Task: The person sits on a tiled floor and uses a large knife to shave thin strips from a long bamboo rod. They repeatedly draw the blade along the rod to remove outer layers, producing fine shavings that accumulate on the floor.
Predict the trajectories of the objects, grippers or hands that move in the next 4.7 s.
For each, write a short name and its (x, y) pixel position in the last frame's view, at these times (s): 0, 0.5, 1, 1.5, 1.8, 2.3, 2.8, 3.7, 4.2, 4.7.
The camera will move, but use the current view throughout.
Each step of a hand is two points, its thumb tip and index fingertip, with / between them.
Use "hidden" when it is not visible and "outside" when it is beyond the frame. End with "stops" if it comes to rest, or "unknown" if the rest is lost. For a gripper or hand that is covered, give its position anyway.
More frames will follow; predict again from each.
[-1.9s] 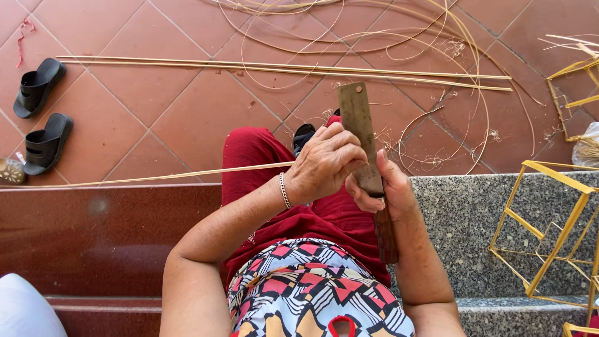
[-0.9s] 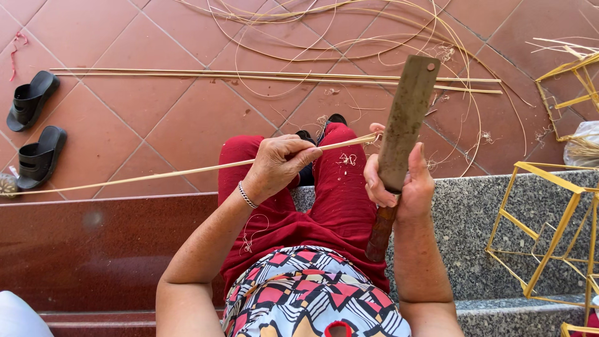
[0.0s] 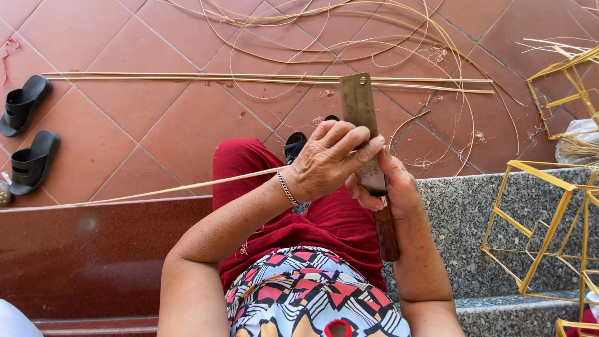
large knife with wooden handle: (371, 167) (364, 154) (404, 141) (437, 137) (461, 126) (355, 151) (356, 145) (415, 80) (486, 83) (443, 65)
long thin bamboo strip: (197, 185) (187, 174) (187, 173) (234, 146) (249, 135) (196, 165) (216, 157) (189, 149) (171, 162) (362, 83)
left hand: (363, 169)/(382, 141) (348, 138)/(347, 138) (239, 104)/(250, 106) (46, 45)/(76, 54) (48, 26)/(80, 20) (341, 39)/(357, 44) (395, 124)/(393, 51) unknown
right hand: (391, 144)/(356, 157) (378, 131)/(352, 143) (423, 114)/(386, 117) (456, 111)/(423, 110) (491, 105)/(451, 102) (377, 118)/(341, 119) (367, 118)/(341, 132) (420, 26)/(410, 42) (486, 59)/(469, 63) (428, 28)/(429, 25)

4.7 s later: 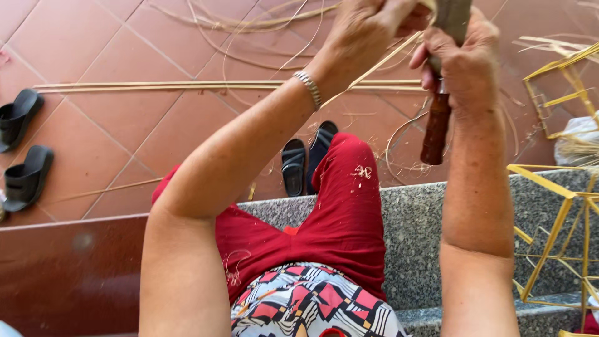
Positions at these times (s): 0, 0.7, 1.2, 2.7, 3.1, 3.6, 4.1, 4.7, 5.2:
large knife with wooden handle: (444, 61) (491, 36) (555, 41) (327, 82) (307, 87) (346, 70) (426, 55) (494, 56) (339, 101)
long thin bamboo strip: (360, 79) (355, 54) (335, 61) (323, 46) (302, 41) (289, 72) (286, 84) (287, 84) (306, 93)
right hand: (429, 22)/(431, 19) (492, 4)/(491, 2) (562, 15)/(559, 15) (313, 69)/(309, 62) (295, 73)/(291, 78) (334, 52)/(330, 49) (417, 34)/(416, 29) (500, 30)/(498, 16) (328, 90)/(327, 91)

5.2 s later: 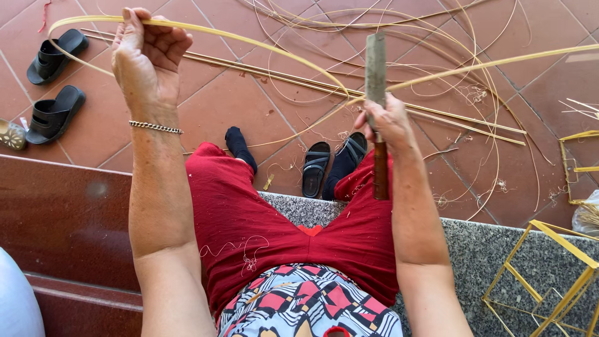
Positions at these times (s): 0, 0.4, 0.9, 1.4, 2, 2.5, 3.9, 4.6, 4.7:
large knife with wooden handle: (377, 114) (353, 114) (335, 119) (362, 114) (415, 112) (443, 118) (318, 133) (329, 130) (333, 130)
long thin bamboo strip: (352, 100) (360, 81) (340, 83) (326, 101) (322, 98) (322, 99) (323, 109) (297, 124) (294, 125)
left hand: (122, 12)/(144, 16) (112, 23)/(138, 19) (335, 77)/(324, 73) (272, 68)/(281, 75) (198, 54)/(212, 63) (151, 48)/(166, 58) (154, 81)/(167, 71) (245, 112)/(254, 116) (232, 112)/(241, 117)
right hand: (369, 101)/(368, 102) (344, 103)/(342, 96) (325, 105)/(323, 96) (354, 100)/(351, 95) (405, 95)/(405, 89) (434, 99)/(435, 94) (309, 127)/(307, 120) (320, 125)/(317, 119) (324, 124)/(321, 119)

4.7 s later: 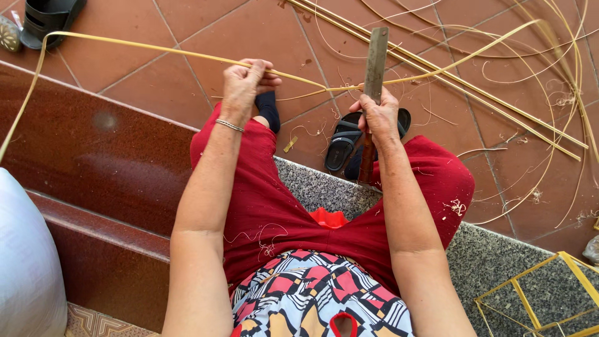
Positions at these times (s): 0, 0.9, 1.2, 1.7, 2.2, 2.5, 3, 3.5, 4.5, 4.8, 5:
large knife with wooden handle: (372, 105) (437, 104) (429, 110) (385, 107) (336, 111) (328, 115) (342, 106) (353, 110) (355, 122) (358, 135) (353, 141)
long thin bamboo strip: (329, 90) (347, 79) (329, 79) (323, 75) (323, 91) (331, 91) (330, 90) (302, 92) (344, 99) (353, 91) (392, 88)
left hand: (261, 59)/(270, 67) (227, 32)/(240, 40) (194, 27)/(207, 37) (194, 35)/(208, 45) (204, 52)/(215, 56) (311, 90)/(302, 78) (290, 82)/(288, 85) (232, 69)/(230, 71) (316, 74)/(318, 67) (343, 60)/(347, 48) (436, 46)/(445, 29)
right hand: (362, 95)/(361, 88) (427, 92)/(428, 85) (421, 97)/(420, 91) (381, 98)/(379, 88) (328, 103)/(327, 97) (320, 106)/(320, 99) (332, 96)/(331, 89) (344, 96)/(344, 91) (349, 114)/(348, 107) (348, 124)/(346, 122) (344, 130)/(341, 124)

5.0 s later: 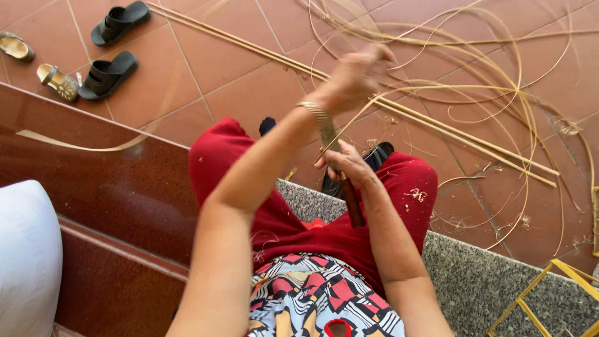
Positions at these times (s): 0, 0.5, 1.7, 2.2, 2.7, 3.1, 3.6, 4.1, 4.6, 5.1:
large knife with wooden handle: (336, 161) (337, 151) (295, 137) (218, 311) (357, 284) (279, 223) (333, 177) (355, 142) (360, 129) (350, 130)
long thin bamboo strip: (360, 112) (356, 130) (317, 125) (226, 264) (227, 292) (323, 231) (293, 213) (292, 184) (299, 166) (288, 158)
left hand: (384, 76)/(389, 66) (405, 166)/(416, 147) (251, 148)/(249, 140) (227, 271)/(238, 250) (223, 297)/(242, 273) (248, 254)/(236, 242) (278, 219)/(265, 208) (278, 186)/(259, 183) (275, 167)/(245, 175) (280, 163)/(254, 166)
right hand: (327, 151)/(325, 148) (337, 139)/(327, 135) (286, 155)/(275, 139) (256, 285)/(242, 282) (265, 306)/(246, 301) (300, 263)/(288, 229) (332, 202)/(309, 193) (348, 154)/(334, 144) (354, 130)/(344, 124) (344, 120)/(338, 117)

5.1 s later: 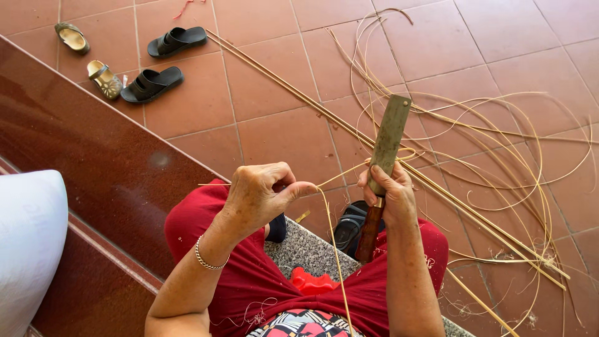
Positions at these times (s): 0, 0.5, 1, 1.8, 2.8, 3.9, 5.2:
large knife with wooden handle: (382, 176) (383, 180) (382, 184) (352, 209) (370, 239) (373, 226) (348, 247)
long thin bamboo strip: (319, 188) (320, 180) (311, 173) (292, 120) hidden (346, 148) (386, 219)
left hand: (315, 191)/(288, 188) (314, 184)/(302, 181) (306, 181)/(304, 180) (243, 132)/(247, 135) unknown
right hand: (378, 165)/(374, 162) (380, 164)/(378, 162) (379, 168)/(377, 167) (348, 197)/(343, 195) (368, 221)/(355, 216) (396, 211)/(367, 203) (351, 239)/(348, 224)

